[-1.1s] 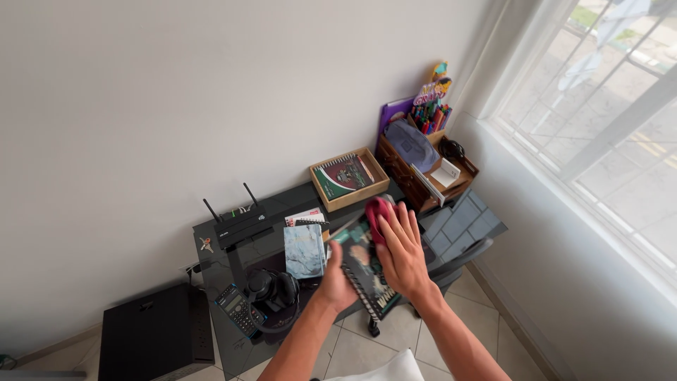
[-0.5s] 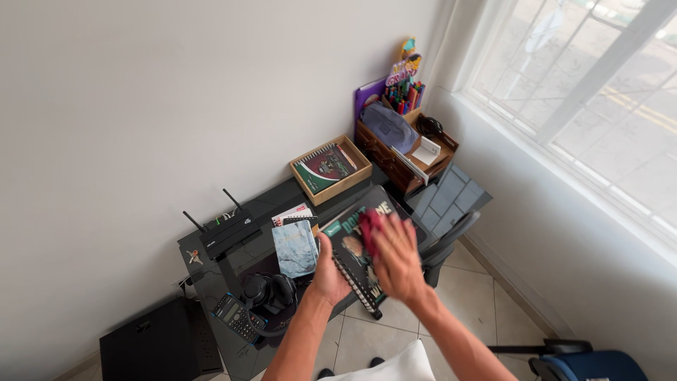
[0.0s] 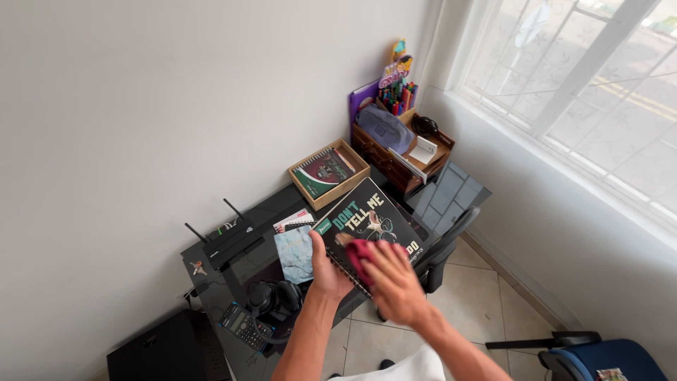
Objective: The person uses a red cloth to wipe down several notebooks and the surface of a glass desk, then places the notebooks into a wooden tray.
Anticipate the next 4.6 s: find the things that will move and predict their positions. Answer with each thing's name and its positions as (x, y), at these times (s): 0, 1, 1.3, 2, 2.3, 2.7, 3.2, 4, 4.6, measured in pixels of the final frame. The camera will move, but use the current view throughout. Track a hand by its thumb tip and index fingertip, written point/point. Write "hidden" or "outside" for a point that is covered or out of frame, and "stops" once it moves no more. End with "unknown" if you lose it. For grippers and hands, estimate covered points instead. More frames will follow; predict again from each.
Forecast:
black spiral notebook with printed lettering: (368, 233) (330, 254) (360, 260) (354, 249) (360, 250) (382, 244) (347, 254) (287, 263) (300, 239)
red cloth: (360, 255) (375, 241) (348, 238) (414, 242) (412, 214) (352, 213) (354, 202) (357, 250) (373, 274)
left hand: (311, 232)/(367, 237) (278, 257)/(325, 225) (302, 253)/(355, 234) (310, 253)/(321, 237) (322, 253)/(342, 248) (342, 247)/(357, 258) (313, 253)/(336, 252) (260, 263)/(274, 268) (292, 243)/(290, 230)
right hand: (374, 282)/(364, 261) (360, 290)/(369, 239) (325, 299)/(333, 238) (379, 255)/(387, 235) (388, 234)/(405, 211) (331, 261)/(335, 232) (345, 243)/(344, 209) (344, 274)/(338, 259) (347, 233)/(350, 230)

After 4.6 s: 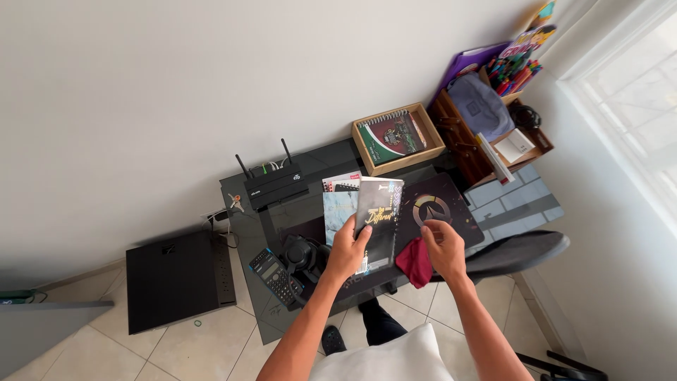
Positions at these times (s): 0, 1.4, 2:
black spiral notebook with printed lettering: (378, 223) (390, 139) (390, 133)
left hand: (368, 225)/(367, 208) (387, 160)/(392, 145) (379, 166)/(381, 151)
right hand: (424, 228)/(425, 223) (413, 148)/(419, 144) (410, 142)/(418, 137)

